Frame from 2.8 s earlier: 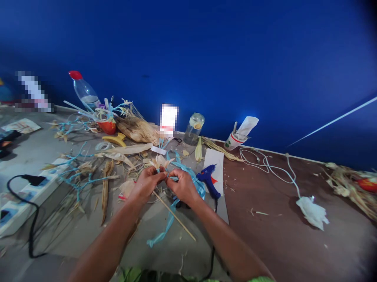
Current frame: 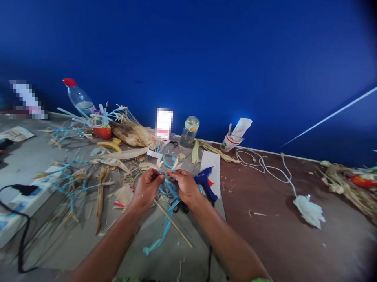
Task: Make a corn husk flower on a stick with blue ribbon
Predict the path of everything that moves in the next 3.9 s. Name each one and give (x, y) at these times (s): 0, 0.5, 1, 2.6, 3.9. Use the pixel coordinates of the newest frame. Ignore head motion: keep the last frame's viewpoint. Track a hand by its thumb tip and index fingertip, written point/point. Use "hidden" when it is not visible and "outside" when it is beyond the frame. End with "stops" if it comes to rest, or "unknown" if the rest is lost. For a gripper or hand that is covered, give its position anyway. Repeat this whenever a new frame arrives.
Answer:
corn husk flower sprig with blue-wrapped stem: (166, 173) (166, 174) (162, 174) (168, 179) (169, 182)
left hand: (167, 175)/(163, 176) (166, 178)/(162, 175) (166, 178)/(163, 176) (170, 181)/(167, 187) (170, 186)/(167, 187)

